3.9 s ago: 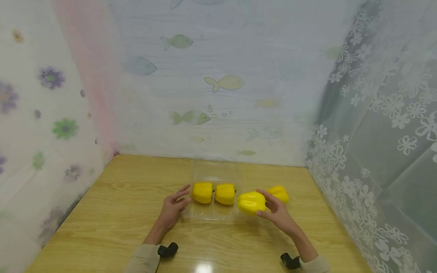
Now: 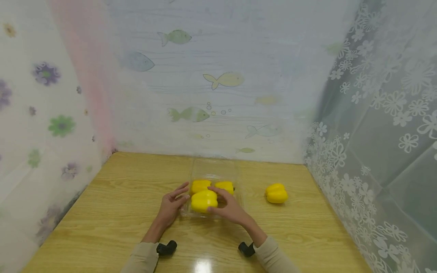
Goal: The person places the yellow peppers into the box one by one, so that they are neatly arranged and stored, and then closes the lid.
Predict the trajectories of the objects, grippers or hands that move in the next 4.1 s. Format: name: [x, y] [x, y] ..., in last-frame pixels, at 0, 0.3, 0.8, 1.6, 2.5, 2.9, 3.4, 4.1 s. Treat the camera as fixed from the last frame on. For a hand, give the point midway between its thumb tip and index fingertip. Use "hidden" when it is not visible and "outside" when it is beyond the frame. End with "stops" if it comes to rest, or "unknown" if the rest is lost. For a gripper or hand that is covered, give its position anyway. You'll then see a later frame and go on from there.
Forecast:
right hand: [206, 197] [205, 198] [204, 199] [202, 200] [202, 201] [203, 200] [207, 198] [227, 186]

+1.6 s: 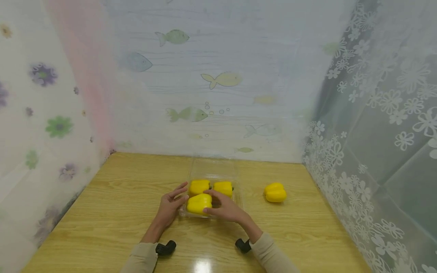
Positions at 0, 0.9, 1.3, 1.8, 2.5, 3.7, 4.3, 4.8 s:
right hand: [201, 200] [201, 200] [202, 199] [206, 198] [226, 186] [268, 179] [273, 188] [273, 189]

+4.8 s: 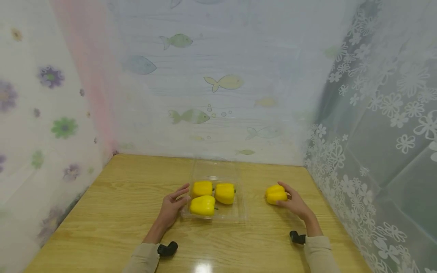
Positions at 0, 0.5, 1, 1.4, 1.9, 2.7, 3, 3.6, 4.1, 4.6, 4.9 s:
yellow bell pepper: [276, 195] [275, 195] [272, 194] [270, 194] [267, 196] [261, 196] [260, 194] [255, 192] [249, 194] [244, 196] [240, 197]
right hand: [275, 191] [274, 192] [271, 192] [269, 192] [267, 193] [261, 193] [260, 192] [254, 190] [248, 191] [244, 194] [239, 194]

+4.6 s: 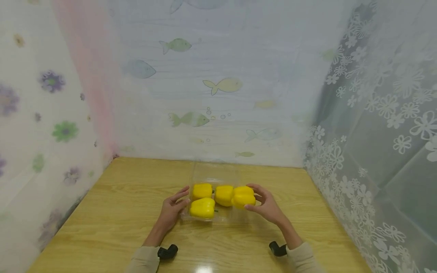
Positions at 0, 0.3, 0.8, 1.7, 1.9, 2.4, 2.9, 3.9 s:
yellow bell pepper: [244, 198] [239, 199] [232, 203] [228, 207] stops
right hand: [243, 195] [239, 196] [231, 199] [227, 204] stops

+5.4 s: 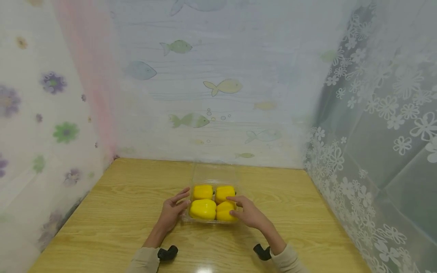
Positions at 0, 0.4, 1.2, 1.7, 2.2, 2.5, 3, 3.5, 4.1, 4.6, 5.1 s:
clear plastic box with hinged lid: [215, 198] [215, 198] [215, 198] [215, 198] [215, 198] [215, 198] [215, 195] [215, 191] stops
right hand: [226, 205] [233, 193] [246, 178] [241, 178] [237, 176] [237, 175] [238, 171] [238, 169] [238, 165] stops

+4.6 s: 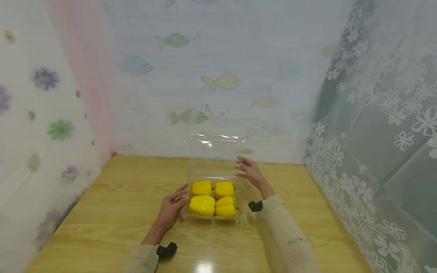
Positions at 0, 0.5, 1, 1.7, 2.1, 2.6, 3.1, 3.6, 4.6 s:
clear plastic box with hinged lid: [214, 186] [214, 186] [214, 186] [214, 187] [214, 188] [214, 191] [214, 194] [213, 197] [214, 198]
left hand: [186, 194] [186, 194] [187, 194] [187, 194] [186, 194] [186, 194] [184, 190] [182, 186] [181, 198]
right hand: [236, 160] [236, 161] [237, 160] [238, 159] [240, 159] [241, 165] [242, 172] [241, 184] [243, 201]

